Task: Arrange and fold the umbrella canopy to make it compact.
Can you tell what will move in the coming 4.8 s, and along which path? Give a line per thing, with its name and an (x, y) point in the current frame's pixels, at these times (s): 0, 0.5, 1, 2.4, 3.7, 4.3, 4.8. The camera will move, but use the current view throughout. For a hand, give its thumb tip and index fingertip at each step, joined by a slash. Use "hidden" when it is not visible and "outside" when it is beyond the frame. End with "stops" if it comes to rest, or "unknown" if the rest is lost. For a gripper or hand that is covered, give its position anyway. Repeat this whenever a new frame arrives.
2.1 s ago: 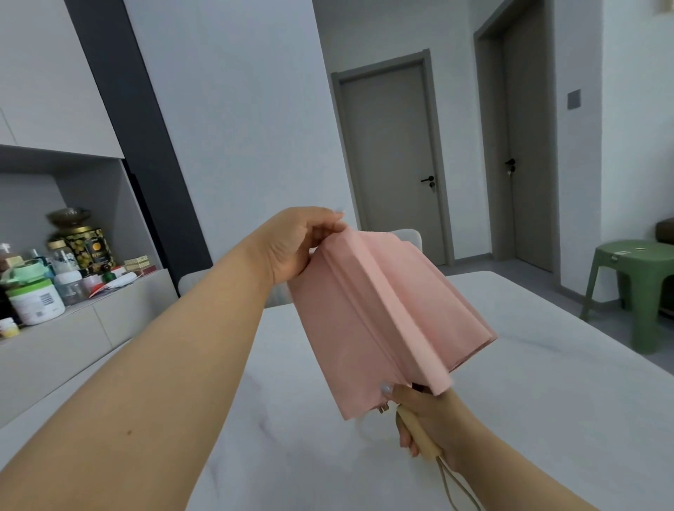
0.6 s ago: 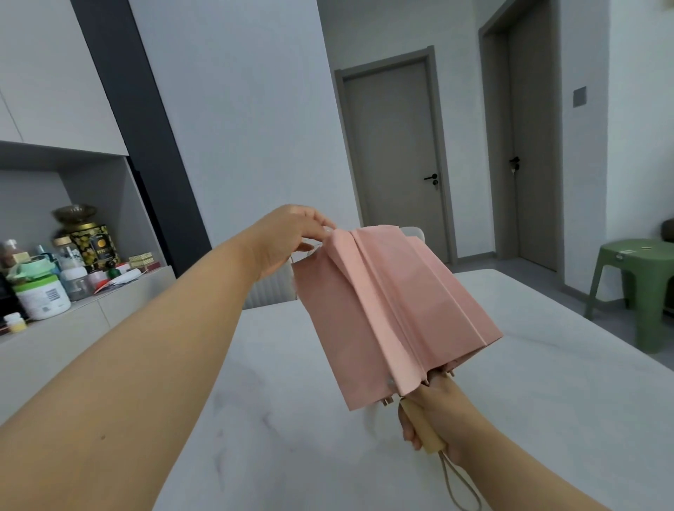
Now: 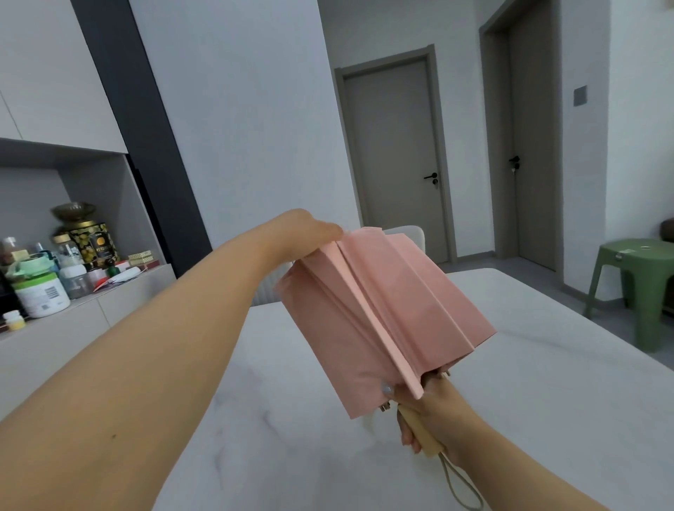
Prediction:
pink folding umbrella: (379, 319) (377, 322) (391, 313) (393, 315) (388, 318) (395, 316) (386, 319)
left hand: (340, 235)/(320, 247) (350, 222)/(338, 235) (327, 233)/(342, 220) (344, 248)/(336, 259) (311, 258)/(313, 268) (359, 280)/(340, 257) (349, 286)/(354, 317)
right hand: (384, 390)/(390, 387) (382, 394)/(386, 409) (404, 391)/(396, 393) (391, 381)/(397, 395) (386, 374)/(388, 374) (387, 372)/(395, 369) (384, 376)/(389, 375)

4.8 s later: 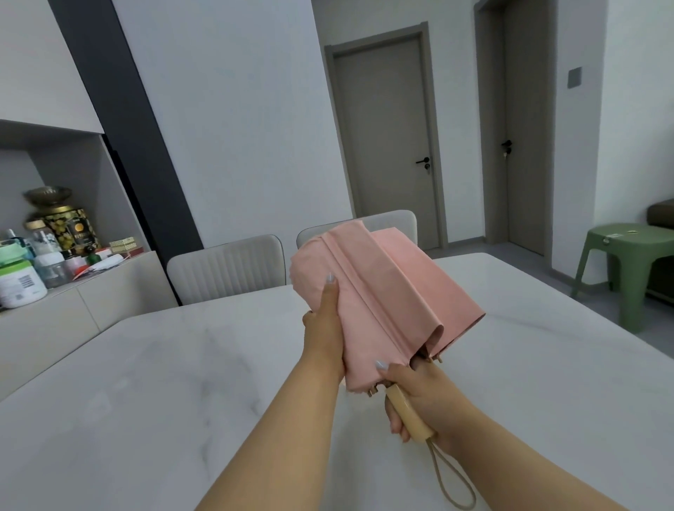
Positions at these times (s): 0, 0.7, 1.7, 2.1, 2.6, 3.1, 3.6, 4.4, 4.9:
left hand: (339, 271)/(344, 304) (325, 267)/(340, 296) (335, 190)/(335, 228) (321, 208)/(310, 216) (328, 196)/(321, 201) (312, 230)/(319, 227) (310, 244)/(285, 233) (358, 283)/(335, 260) (348, 286)/(348, 288)
right hand: (375, 364)/(380, 363) (373, 370)/(379, 387) (372, 380)/(375, 371) (378, 376)/(379, 380) (376, 375)/(378, 373) (372, 374)/(375, 375) (379, 382)/(370, 380) (375, 365)/(381, 380) (371, 374)/(375, 384)

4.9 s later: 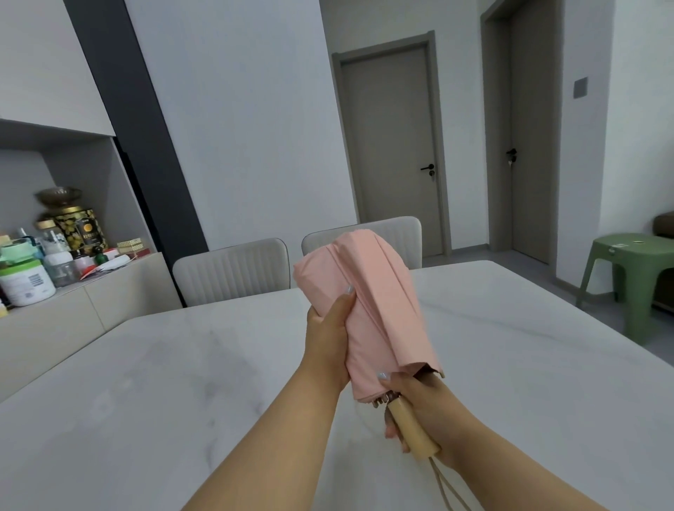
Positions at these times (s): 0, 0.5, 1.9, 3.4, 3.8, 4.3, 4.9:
left hand: (355, 291)/(355, 293) (354, 282)/(353, 294) (325, 218)/(315, 223) (293, 244)/(297, 248) (292, 246)/(289, 247) (343, 300)/(331, 279) (347, 292)/(357, 310)
right hand: (378, 379)/(381, 388) (378, 379)/(391, 391) (384, 380)/(383, 389) (390, 395)/(373, 377) (391, 372)/(376, 374) (380, 372)/(383, 346) (375, 372)/(380, 342)

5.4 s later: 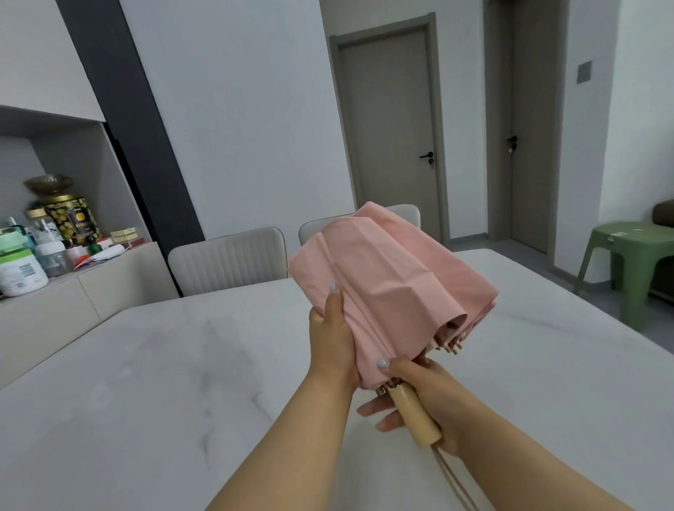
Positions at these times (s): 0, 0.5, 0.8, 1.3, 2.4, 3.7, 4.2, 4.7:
pink folding umbrella: (386, 297) (390, 295) (395, 295) (392, 297) (380, 302) (393, 300) (394, 299) (404, 300)
left hand: (339, 282)/(348, 291) (336, 281)/(355, 294) (294, 232)/(283, 239) (330, 192)/(324, 233) (324, 218)/(325, 229) (327, 219)/(316, 226) (314, 247)/(314, 245) (312, 271)/(323, 247)
right hand: (373, 366)/(370, 364) (376, 367)/(375, 379) (378, 365)/(378, 378) (375, 370)/(380, 385) (374, 374)/(377, 383) (381, 365)/(382, 375) (412, 342)/(382, 376) (379, 359)/(380, 383)

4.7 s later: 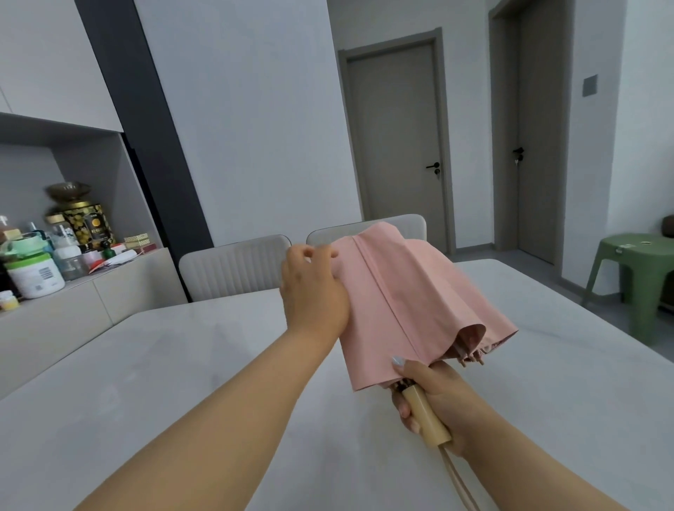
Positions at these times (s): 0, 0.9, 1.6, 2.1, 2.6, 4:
pink folding umbrella: (411, 308) (407, 310) (438, 291) (436, 298) (401, 309) (382, 321)
left hand: (322, 278)/(333, 255) (364, 332)/(360, 301) (378, 382)/(404, 359) (344, 238)/(358, 236) (353, 232)/(352, 237) (329, 232)/(324, 239)
right hand: (386, 364)/(387, 388) (387, 372)/(397, 394) (400, 352)/(394, 369) (399, 358)/(413, 371) (391, 391)/(390, 401) (382, 402)/(382, 399)

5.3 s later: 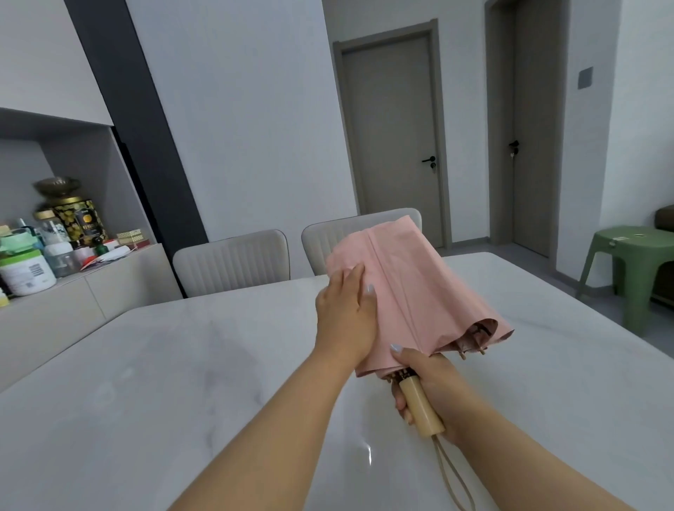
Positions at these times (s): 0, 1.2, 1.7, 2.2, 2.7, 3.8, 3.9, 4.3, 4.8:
pink folding umbrella: (409, 299) (388, 301) (387, 297) (377, 302) (404, 292) (387, 302) (381, 304) (386, 296) (390, 301)
left hand: (365, 283)/(361, 261) (361, 324)/(388, 329) (362, 318)/(395, 332) (375, 358)/(385, 335) (289, 261)/(286, 248) (332, 226)/(329, 235) (327, 220)/(321, 227) (302, 212)/(312, 212) (307, 228)/(320, 223)
right hand: (389, 349)/(382, 379) (393, 363)/(355, 357) (393, 364)/(354, 354) (393, 368)/(349, 360) (392, 367)/(387, 360) (391, 382)/(384, 376) (391, 386)/(382, 378) (398, 386)/(382, 366) (395, 381)/(386, 367)

